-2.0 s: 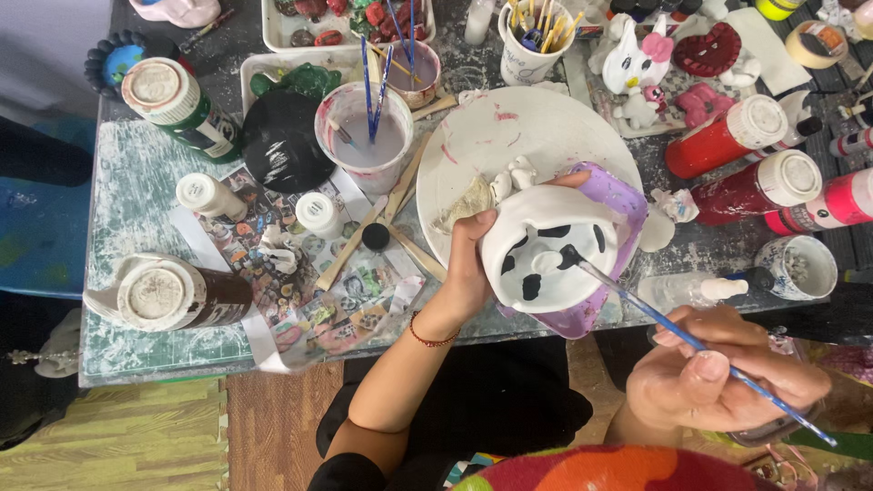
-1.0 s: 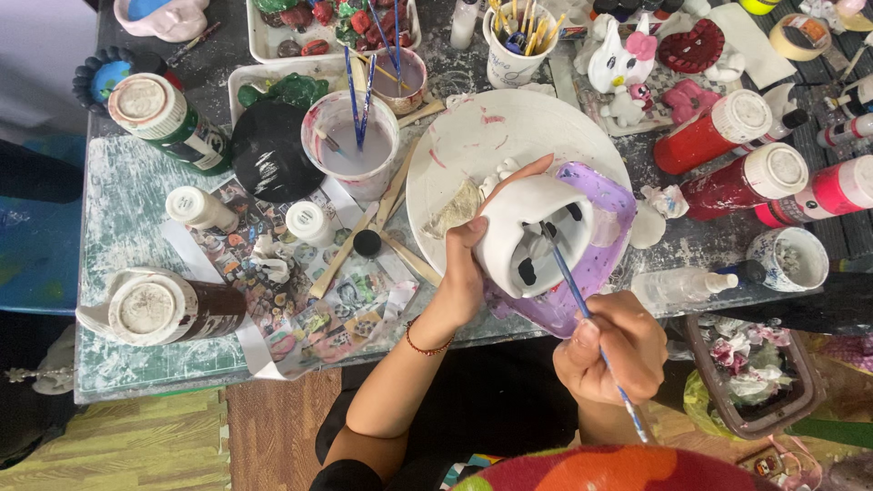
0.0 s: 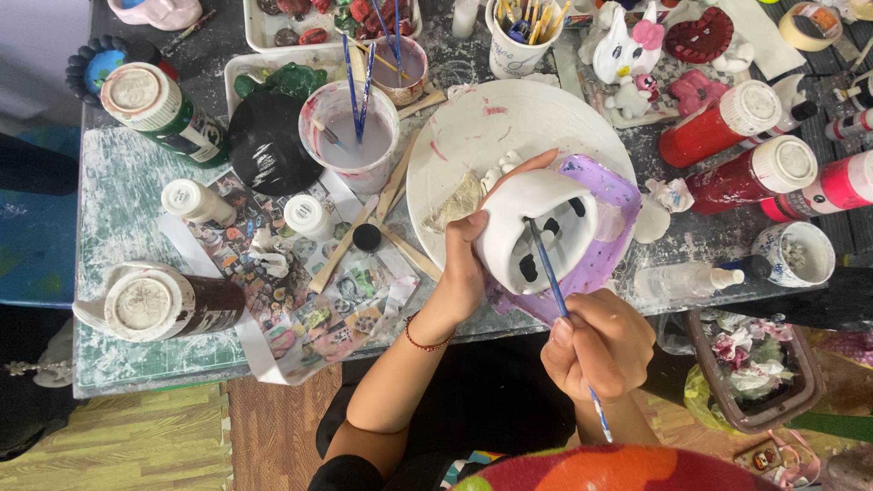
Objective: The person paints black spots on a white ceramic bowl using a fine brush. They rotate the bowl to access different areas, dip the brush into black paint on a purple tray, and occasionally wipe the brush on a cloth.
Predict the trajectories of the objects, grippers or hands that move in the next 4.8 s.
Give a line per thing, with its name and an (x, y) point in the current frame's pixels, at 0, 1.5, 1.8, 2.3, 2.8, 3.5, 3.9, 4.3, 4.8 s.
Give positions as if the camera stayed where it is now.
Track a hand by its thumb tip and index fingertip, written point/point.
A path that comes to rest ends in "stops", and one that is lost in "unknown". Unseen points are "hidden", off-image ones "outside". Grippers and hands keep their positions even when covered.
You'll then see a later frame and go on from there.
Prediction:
white ceramic bowl with black spots: (536, 232) (535, 250) stops
blue-handled fine paintbrush: (569, 327) (666, 314) (657, 321) (652, 320) (646, 326) (656, 326) (654, 327) (654, 333) (671, 343)
left hand: (482, 213)/(540, 167) (477, 210)/(569, 179) stops
right hand: (562, 314)/(584, 324) (693, 309)/(702, 314) (674, 317)/(693, 317) (663, 312)/(685, 317) (657, 319)/(682, 325) (669, 324)/(694, 325) (663, 322)/(688, 323) (658, 325)/(685, 328) (689, 339)/(709, 344)

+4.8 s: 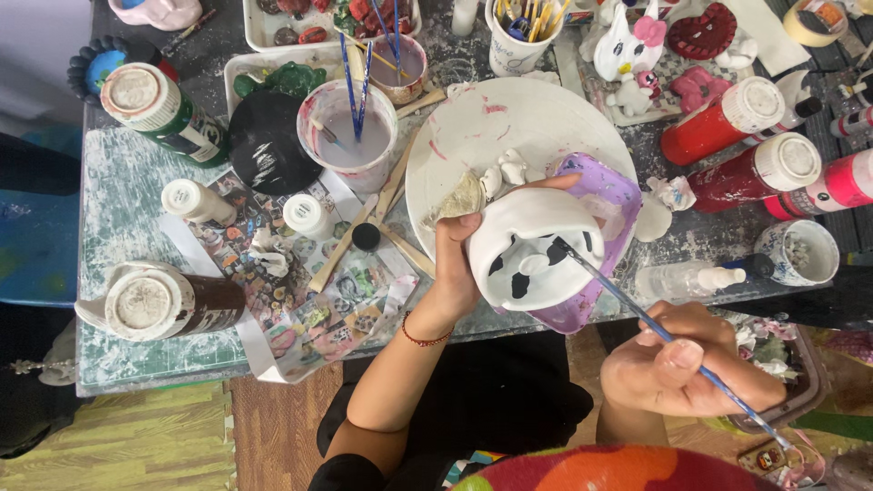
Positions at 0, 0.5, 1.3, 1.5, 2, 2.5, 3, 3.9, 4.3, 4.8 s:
white ceramic bowl with black spots: (535, 250) (534, 250) (534, 250) (535, 250) (533, 252) (534, 254) (533, 254) (490, 198) (496, 201) (497, 204)
blue-handled fine paintbrush: (672, 342) (649, 331) (649, 327) (662, 335) (650, 332) (657, 338) (674, 352) (611, 299) (602, 293) (600, 296)
left hand: (476, 210)/(574, 183) (477, 212)/(571, 179) (478, 211)/(571, 180) (479, 212)/(571, 183) (479, 213)/(573, 184) (480, 211)/(577, 187) (479, 212)/(577, 187) (423, 193)/(472, 139) (428, 188)/(481, 138) (428, 185)/(488, 134)
right hand: (691, 339)/(711, 343) (659, 328)/(683, 333) (660, 321)/(685, 324) (678, 334)/(703, 337) (659, 325)/(685, 328) (671, 338)/(694, 340) (693, 344)/(719, 352) (612, 295)/(633, 295) (602, 289)/(617, 292) (597, 290)/(613, 294)

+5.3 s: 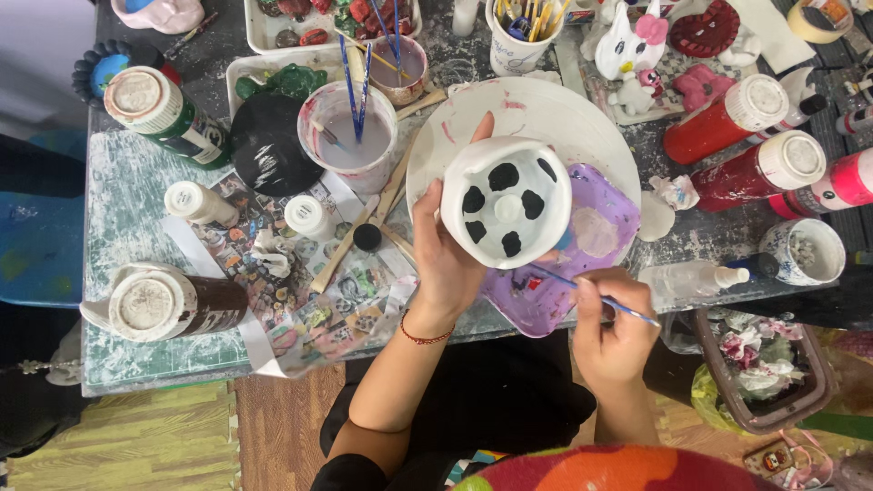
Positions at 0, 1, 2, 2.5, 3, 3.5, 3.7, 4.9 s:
white ceramic bowl with black spots: (506, 202) (472, 192) (491, 213) (507, 222) (511, 225) stops
blue-handled fine paintbrush: (589, 292) (582, 290) (716, 303) (662, 260) (631, 248) (624, 253) (623, 253) (644, 243)
left hand: (436, 177)/(490, 121) (396, 185)/(447, 122) (417, 182)/(513, 148) (431, 177)/(525, 153) (445, 175)/(537, 162) (446, 175)/(540, 161) (448, 175)/(540, 163) (450, 174)/(545, 167)
right hand: (586, 285)/(601, 287) (584, 287)/(599, 285) (758, 320)/(752, 315) (660, 258)/(677, 245) (617, 238)/(649, 230) (606, 236)/(623, 236) (604, 236)/(621, 236) (630, 229)/(656, 225)

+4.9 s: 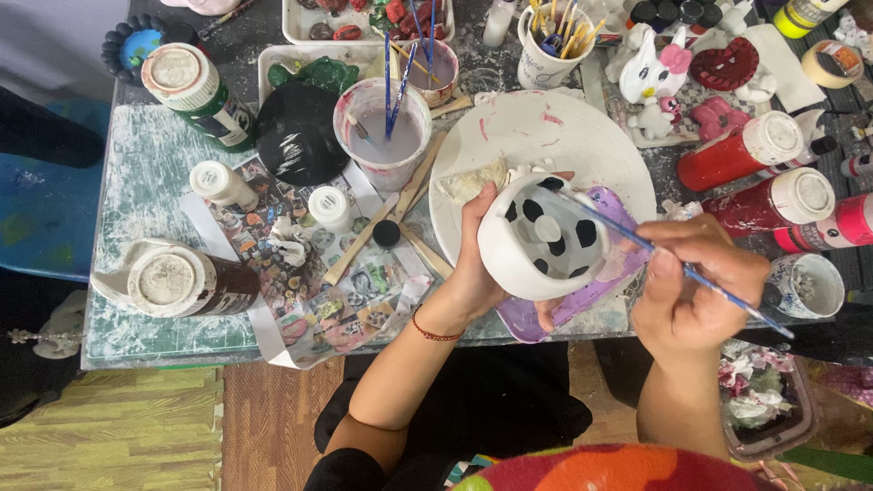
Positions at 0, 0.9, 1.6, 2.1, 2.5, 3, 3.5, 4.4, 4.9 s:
blue-handled fine paintbrush: (671, 262) (707, 259) (689, 250) (679, 267) (705, 272) (712, 240) (714, 240) (729, 324) (604, 321)
left hand: (484, 178)/(574, 180) (483, 179)/(573, 181) (488, 180)/(579, 183) (490, 179)/(574, 181) (493, 181)/(581, 184) (498, 185)/(580, 185) (500, 184)/(583, 188) (487, 193)/(544, 135) (481, 194)/(542, 130)
right hand: (659, 247)/(683, 245) (708, 250)/(726, 242) (695, 251)/(716, 236) (679, 267)/(690, 252) (710, 274)/(731, 256) (700, 228)/(727, 228) (714, 238)/(738, 233) (724, 287)/(766, 319) (605, 327)/(638, 334)

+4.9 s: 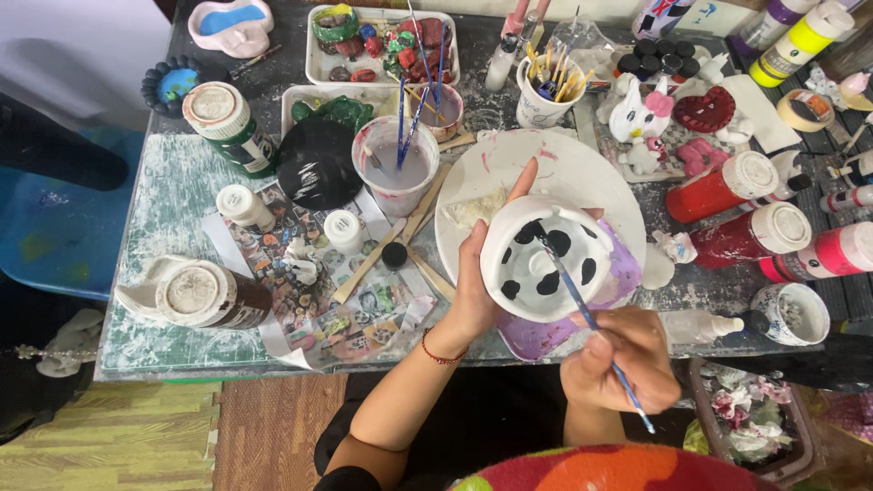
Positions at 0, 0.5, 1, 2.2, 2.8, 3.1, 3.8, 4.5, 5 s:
blue-handled fine paintbrush: (597, 334) (590, 318) (596, 334) (636, 347) (626, 349) (625, 350) (625, 339) (629, 340) (644, 307)
left hand: (483, 215)/(537, 160) (482, 211)/(539, 159) (487, 216)/(543, 163) (492, 241)/(542, 173) (493, 241)/(546, 177) (493, 241)/(545, 178) (491, 239)/(549, 179) (487, 231)/(547, 181) (472, 211)/(550, 202)
right hand: (598, 339)/(629, 346) (591, 322)/(597, 326) (596, 337)/(624, 341) (646, 353)/(682, 358) (634, 355)/(672, 358) (634, 355)/(670, 358) (634, 343)/(667, 348) (653, 340)/(677, 348) (670, 312)/(693, 313)

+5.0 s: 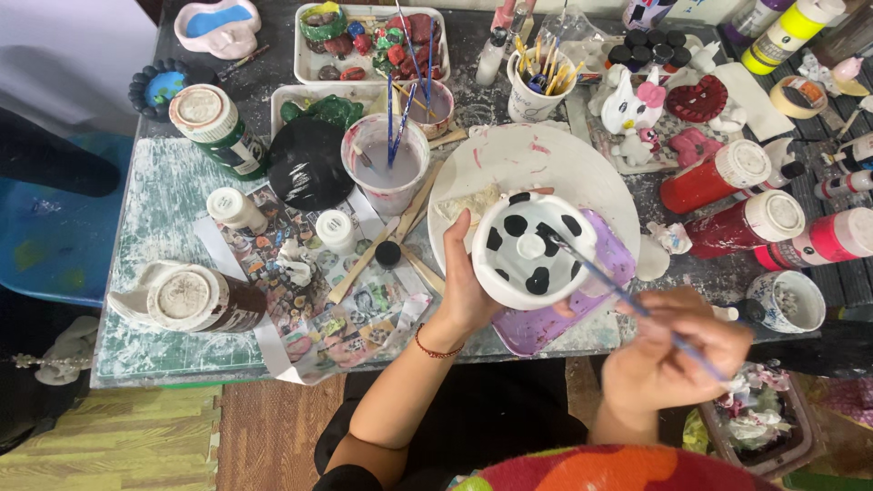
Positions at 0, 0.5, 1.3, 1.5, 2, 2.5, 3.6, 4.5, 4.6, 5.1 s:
white ceramic bowl with black spots: (533, 251) (534, 255) (534, 253) (533, 250) (533, 253) (533, 253) (507, 235) (522, 257) (522, 260) (490, 238)
blue-handled fine paintbrush: (636, 306) (660, 250) (694, 245) (690, 227) (644, 237) (639, 247) (657, 327) (623, 335) (632, 342) (582, 314)
left hand: (463, 212)/(541, 202) (466, 209)/(543, 196) (469, 207)/(554, 204) (464, 202)/(563, 215) (463, 201)/(558, 204) (461, 203)/(556, 207) (443, 206)/(479, 149) (452, 246)/(529, 208) (452, 261)/(530, 216) (415, 233)/(478, 184)
right hand: (661, 310)/(685, 310) (654, 250)/(660, 232) (679, 238)/(692, 219) (684, 227)/(692, 207) (634, 226)/(642, 214) (635, 245)/(638, 234) (687, 327)/(679, 325) (624, 334)/(630, 326) (648, 346)/(652, 338) (578, 310)/(585, 307)

